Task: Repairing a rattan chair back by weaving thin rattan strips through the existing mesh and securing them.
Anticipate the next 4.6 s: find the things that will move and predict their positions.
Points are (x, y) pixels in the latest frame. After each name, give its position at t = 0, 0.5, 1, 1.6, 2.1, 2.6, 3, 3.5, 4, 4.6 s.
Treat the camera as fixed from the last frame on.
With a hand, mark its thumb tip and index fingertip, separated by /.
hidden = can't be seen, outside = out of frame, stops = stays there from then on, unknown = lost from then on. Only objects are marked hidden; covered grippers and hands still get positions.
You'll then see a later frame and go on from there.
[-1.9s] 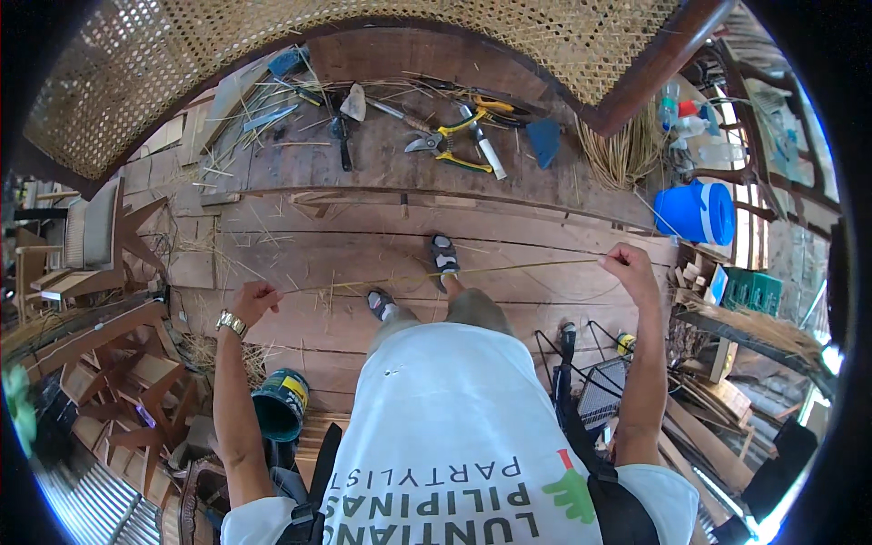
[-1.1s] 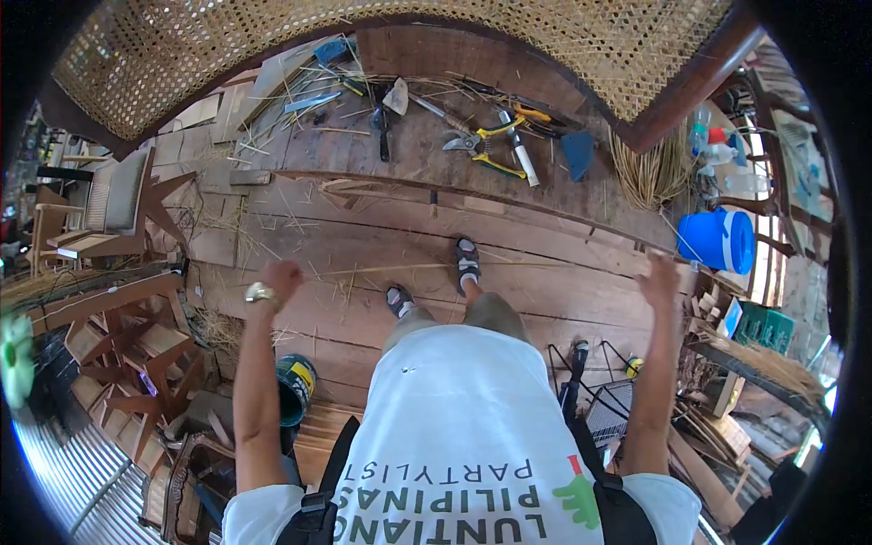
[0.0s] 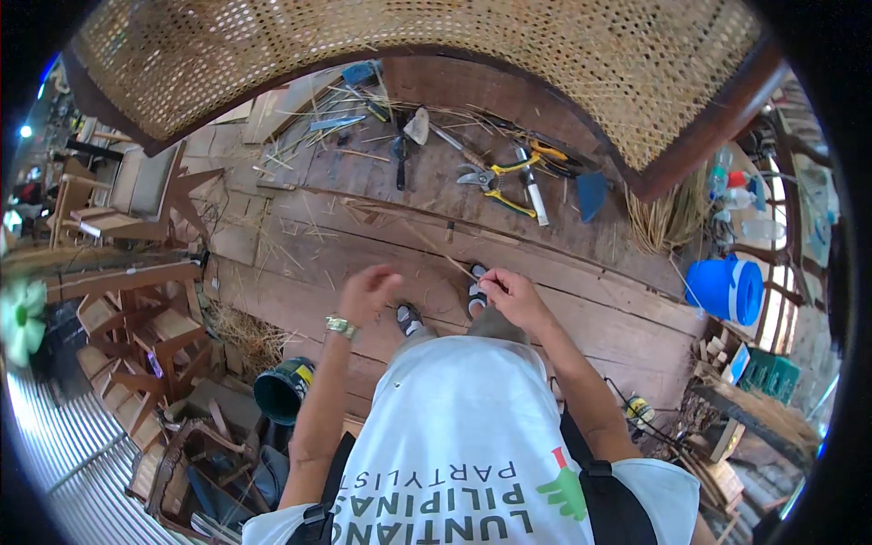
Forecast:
thin rattan strip: (443, 255) (408, 270) (346, 302) (388, 229) (496, 268) (367, 299) (397, 263) (465, 278) (368, 326) (467, 300)
pale wedge-shaped wax block: (417, 127) (417, 127) (409, 125) (476, 237) (474, 285) (624, 292) (439, 321) (445, 340) (608, 290) (438, 353)
left hand: (376, 279)/(372, 274) (346, 272)/(349, 269) (303, 363)/(305, 361) (377, 270)/(381, 270) (448, 297)/(436, 303) (340, 310)/(339, 315) (367, 309)/(370, 310) (408, 333)/(404, 346) (322, 343)/(327, 347) (380, 335)/(378, 331)
right hand: (459, 288)/(457, 289) (424, 279)/(424, 278) (402, 152)/(395, 135) (457, 246)/(450, 243) (452, 271)/(447, 266) (606, 274)/(575, 274) (420, 298)/(417, 291) (418, 302)/(408, 309) (594, 267)/(576, 249) (412, 325)/(400, 310)

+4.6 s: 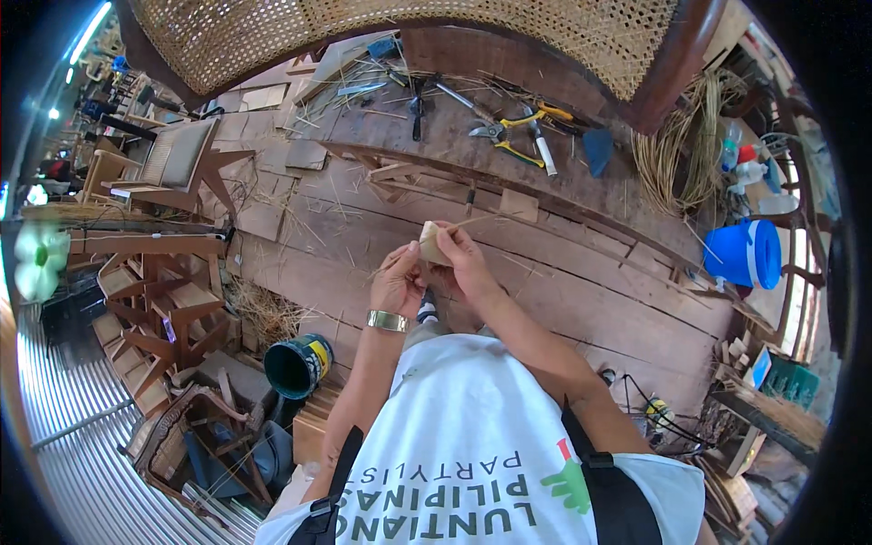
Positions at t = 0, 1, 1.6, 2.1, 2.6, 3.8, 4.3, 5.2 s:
thin rattan strip: (470, 221) (456, 252) (454, 303) (464, 280) (425, 307) (448, 312) (442, 280) (522, 278)
pale wedge-shaped wax block: (433, 243) (446, 277) (540, 264) (475, 274) (516, 292) (503, 306) (571, 282) (671, 281)
left hand: (384, 253)/(383, 251) (414, 281)/(412, 292) (290, 347)/(285, 345) (437, 286)/(432, 287) (322, 310)/(316, 305) (369, 320)/(357, 321) (260, 291)/(258, 279) (347, 302)/(340, 305)
right hand: (415, 239)/(406, 230) (421, 260)/(410, 267) (527, 233)/(507, 243) (459, 251)/(447, 263) (503, 269)/(492, 278) (492, 291)/(480, 293) (565, 274)/(555, 272) (623, 278)/(624, 271)

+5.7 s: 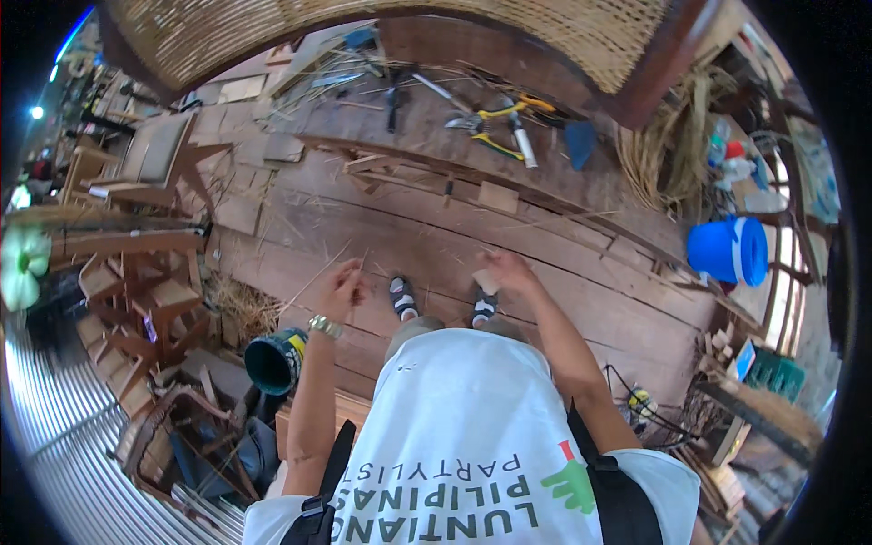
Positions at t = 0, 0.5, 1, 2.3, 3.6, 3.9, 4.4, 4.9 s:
thin rattan strip: (324, 270) (367, 255) (383, 212) (304, 197) (296, 237) (370, 241) (345, 254) (405, 234)
pale wedge-shaped wax block: (486, 279) (358, 247) (438, 171) (425, 106) stops
yellow-handled pruning shears: (481, 125) (481, 125) (481, 125) (477, 117) (498, 107) stops
left hand: (335, 273)/(338, 271) (340, 267)/(347, 271) (297, 275)/(304, 278) (334, 195)/(339, 197) (307, 270)/(307, 271) (305, 265)/(307, 266) (282, 269)/(285, 270) (301, 248)/(302, 249)
right hand: (463, 256)/(468, 267) (340, 246)/(344, 245) (421, 160)/(419, 166) (451, 130)/(457, 101) (361, 173)/(362, 140) (389, 233)/(394, 235) (555, 246)/(566, 228) (480, 233)/(482, 228)

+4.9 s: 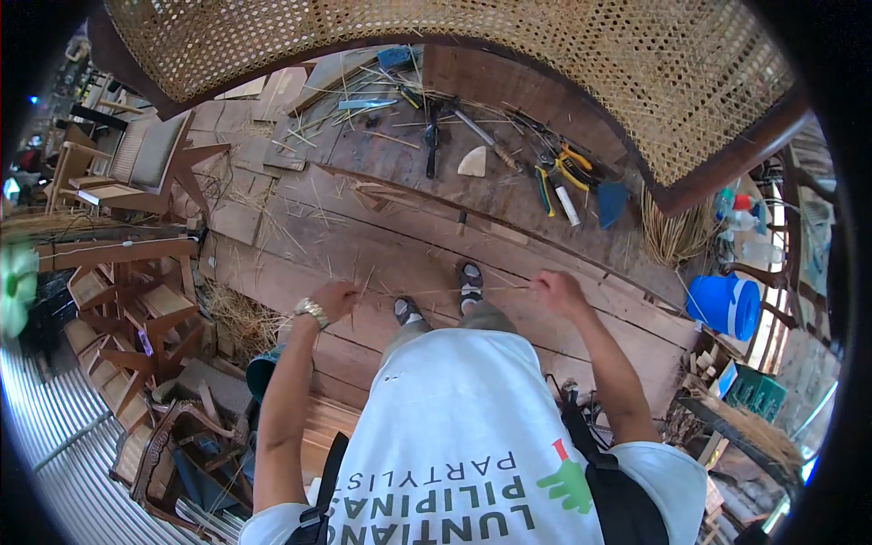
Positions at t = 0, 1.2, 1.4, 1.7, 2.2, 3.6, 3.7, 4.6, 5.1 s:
thin rattan strip: (443, 290) (470, 230) (435, 226) (445, 222) (507, 251) (509, 259) (495, 249) (484, 253) (446, 194)
pale wedge-shaped wax block: (473, 162) (473, 162) (466, 157) (480, 163) (495, 268) (501, 256) (509, 252) (508, 256) (571, 272)
left hand: (336, 300)/(335, 298) (418, 223)/(413, 224) (383, 224)/(378, 230) (409, 214)/(403, 219) (468, 229)/(474, 229) (470, 257)/(467, 237) (461, 234)/(442, 240) (431, 241)/(417, 244) (259, 203)/(260, 206)
right hand: (511, 290)/(512, 284) (481, 232)/(480, 229) (444, 169)/(462, 167) (449, 156)/(470, 152) (494, 243)/(474, 232) (504, 230)/(485, 236) (506, 224)/(487, 233) (507, 237)/(489, 243) (549, 237)/(544, 246)

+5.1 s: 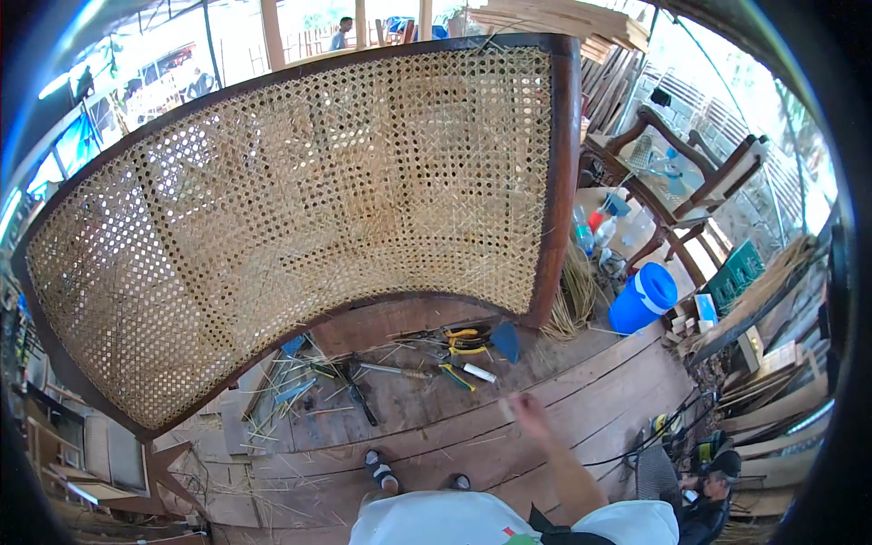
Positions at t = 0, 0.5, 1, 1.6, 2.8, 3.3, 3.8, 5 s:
thin rattan strip: (385, 434) (333, 412) (354, 417) (382, 423) (482, 384) (584, 332) (567, 343) (606, 267)
pale wedge-shaped wax block: (508, 407) (414, 398) stops
flat pointed metal blade: (293, 392) (293, 392) (293, 392) (293, 392) (293, 392) (293, 392) (293, 392) (282, 435)
left hand: (259, 505)/(260, 506) (336, 467)/(338, 469) (285, 462)/(282, 465) (329, 439)/(327, 442) (273, 390)/(273, 391) (268, 344)/(282, 349) (233, 346)/(259, 364) (277, 436)/(263, 421)
right hand: (474, 401)/(476, 408) (328, 435)/(327, 418) (491, 394)/(498, 390) (400, 423)/(406, 421) (494, 375)/(490, 373) (541, 361)/(540, 359) (536, 371)/(537, 369) (571, 246)/(571, 240)

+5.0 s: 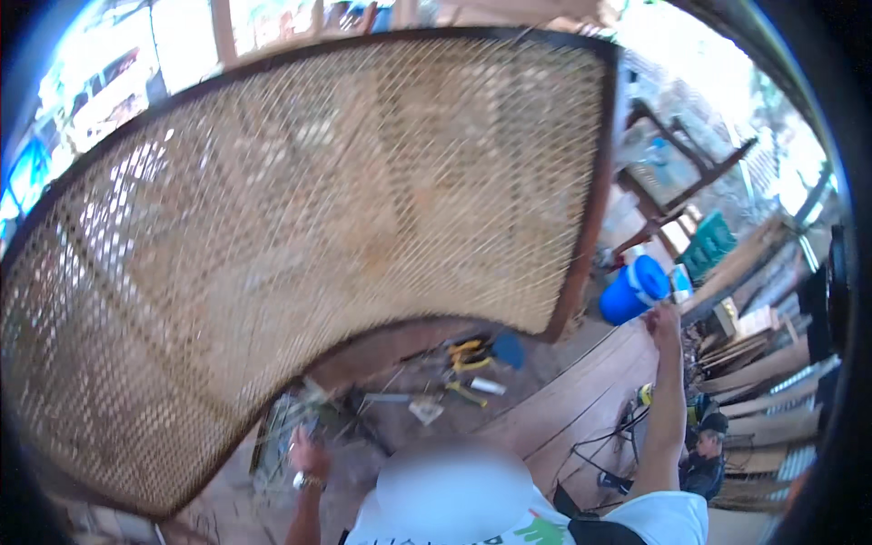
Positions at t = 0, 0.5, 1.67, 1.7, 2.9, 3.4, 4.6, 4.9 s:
thin rattan strip: (651, 302) (692, 33) (720, 17) (708, 10) (600, 6) (598, 18) (592, 21) (589, 20)
flat pointed metal blade: (297, 439) (291, 412) (524, 142) (523, 135) (575, 80) (569, 82) (554, 85) (559, 77)
left hand: (294, 444)/(278, 430) (289, 401)/(287, 399) (538, 151)/(534, 167) (524, 137)/(521, 153) (579, 55)/(580, 63) (571, 53)/(571, 62) (569, 52)/(568, 66) (569, 46)/(568, 58)
right hand: (621, 276)/(621, 268) outside (734, 45)/(726, 37) (695, 12)/(685, 1) outside (580, 8)/outside (587, 8)/(589, 1) (594, 5)/(591, 1)

